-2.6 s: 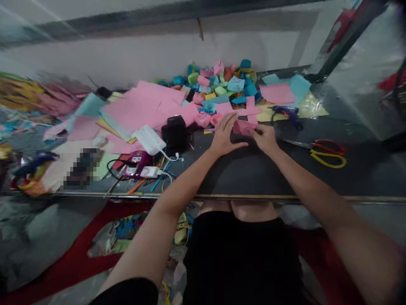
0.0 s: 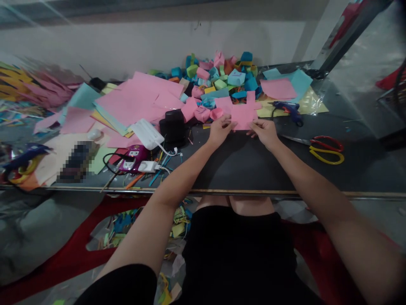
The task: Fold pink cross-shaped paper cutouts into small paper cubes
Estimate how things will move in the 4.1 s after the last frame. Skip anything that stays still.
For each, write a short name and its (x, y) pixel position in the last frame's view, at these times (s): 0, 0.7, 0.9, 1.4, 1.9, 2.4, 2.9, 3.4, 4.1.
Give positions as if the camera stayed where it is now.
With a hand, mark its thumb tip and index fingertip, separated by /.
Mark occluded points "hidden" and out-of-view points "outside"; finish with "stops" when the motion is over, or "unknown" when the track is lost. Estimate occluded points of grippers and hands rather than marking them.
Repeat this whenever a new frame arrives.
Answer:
left hand: (236, 120)/(234, 117) (239, 130)/(236, 108) (240, 132)/(238, 109) (240, 129)/(230, 101) (237, 124)/(230, 105) (225, 111)/(233, 109) (227, 111)/(232, 113) (235, 120)/(233, 114) (228, 117)/(227, 106)
right hand: (244, 122)/(249, 127) (241, 124)/(249, 130) (241, 124)/(248, 131) (250, 120)/(254, 127) (252, 119)/(254, 125) (250, 121)/(255, 128) (246, 123)/(252, 128) (252, 116)/(254, 122) (256, 117)/(261, 124)

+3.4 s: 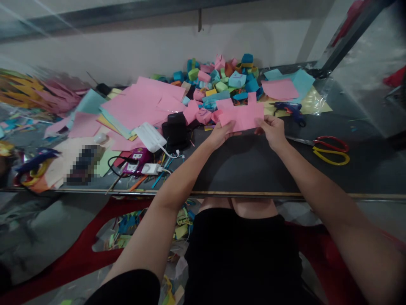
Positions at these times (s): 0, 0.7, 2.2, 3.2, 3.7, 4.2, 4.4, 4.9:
pink rectangular paper strip: (241, 119) (239, 119) (239, 118) (242, 132) (245, 130) (244, 125) stops
left hand: (236, 122)/(234, 116) (229, 119)/(229, 108) (228, 120)/(230, 117) (241, 128)/(243, 129) (244, 127)/(235, 134) unknown
right hand: (253, 118)/(255, 124) (257, 118)/(262, 125) (257, 121)/(259, 128) (244, 130)/(249, 130) (250, 121)/(254, 128) (245, 127)/(252, 132) (243, 129)/(249, 134) (245, 126)/(251, 129)

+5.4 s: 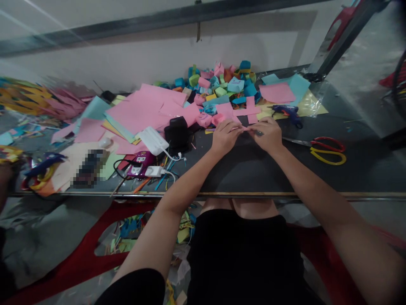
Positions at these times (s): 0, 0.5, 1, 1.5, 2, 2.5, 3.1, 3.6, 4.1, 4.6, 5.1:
pink rectangular paper strip: (245, 129) (247, 131) (244, 129) (245, 138) (244, 141) (247, 128) (246, 130) (237, 122) (242, 122) stops
left hand: (242, 130)/(243, 131) (244, 132)/(245, 136) (237, 127)/(238, 128) (237, 127)/(238, 129) (240, 130)/(243, 128) (240, 131)/(243, 130) (240, 131)/(243, 131) (229, 117)/(230, 123) (235, 121)/(232, 119) (244, 137)/(237, 115) (242, 138)/(235, 112)
right hand: (248, 129)/(248, 132) (248, 134)/(253, 135) (256, 130)/(262, 130) (250, 127)/(251, 123) (242, 135)/(244, 138) (245, 136)/(246, 128) (253, 132)/(255, 127) (254, 127)/(259, 122) (245, 126)/(251, 131) (243, 129)/(249, 133) (243, 131)/(252, 133)

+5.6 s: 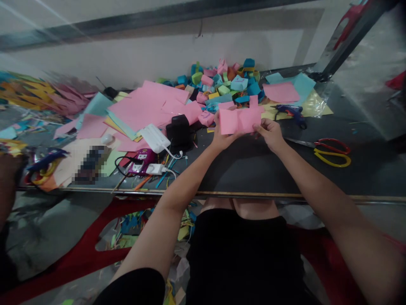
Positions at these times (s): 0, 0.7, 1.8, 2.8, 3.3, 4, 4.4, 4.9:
pink rectangular paper strip: (240, 121) hidden (248, 141) (249, 140) (246, 140) (239, 140) (245, 130) (246, 133)
right hand: (252, 125)/(258, 129) (250, 126)/(249, 117) (251, 142)/(254, 143) (253, 138)/(253, 134) (246, 152)/(240, 140) (246, 145)/(247, 141) (245, 125)/(243, 133) (244, 125)/(243, 135)

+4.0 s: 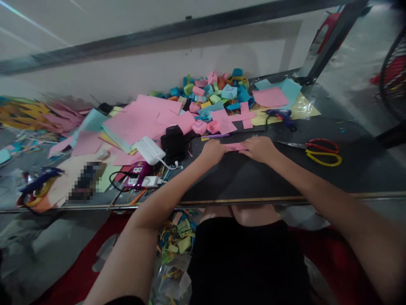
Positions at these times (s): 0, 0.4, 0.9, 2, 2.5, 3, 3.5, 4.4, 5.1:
pink rectangular paper strip: (233, 147) (238, 136) (239, 139) (233, 130) (233, 130) (237, 137) (243, 135) (242, 134) (232, 125)
left hand: (224, 152)/(222, 152) (226, 125)/(224, 123) (238, 122)/(227, 133) (240, 127)/(244, 130) (236, 134)/(241, 137) (236, 133)/(241, 139) (238, 137)/(240, 138) (237, 135)/(238, 135) (226, 121)/(228, 127)
right hand: (241, 151)/(241, 147) (237, 132)/(236, 140) (236, 132)/(237, 141) (230, 140)/(237, 146) (242, 133)/(236, 128) (242, 134)/(239, 139) (244, 136)/(241, 140) (249, 135)/(249, 134) (246, 132)/(249, 131)

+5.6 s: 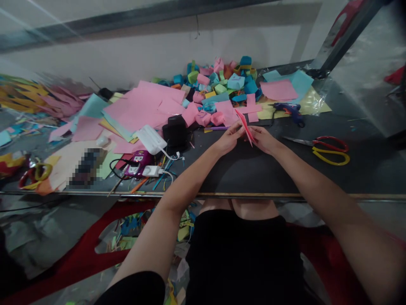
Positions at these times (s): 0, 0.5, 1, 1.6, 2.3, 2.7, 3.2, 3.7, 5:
left hand: (243, 125)/(250, 128) (221, 110)/(225, 108) (241, 129)/(243, 131) (243, 132)/(245, 135) (241, 128)/(243, 131) (232, 123)/(234, 125) (242, 126)/(242, 126) (247, 128)/(248, 135) (246, 133)/(243, 115)
right hand: (246, 129)/(243, 135) (247, 127)/(248, 131) (248, 129)/(248, 130) (249, 135)/(247, 132) (255, 128)/(256, 129) (270, 121)/(269, 117) (249, 120)/(251, 129) (249, 120)/(252, 130) (248, 123)/(249, 126)

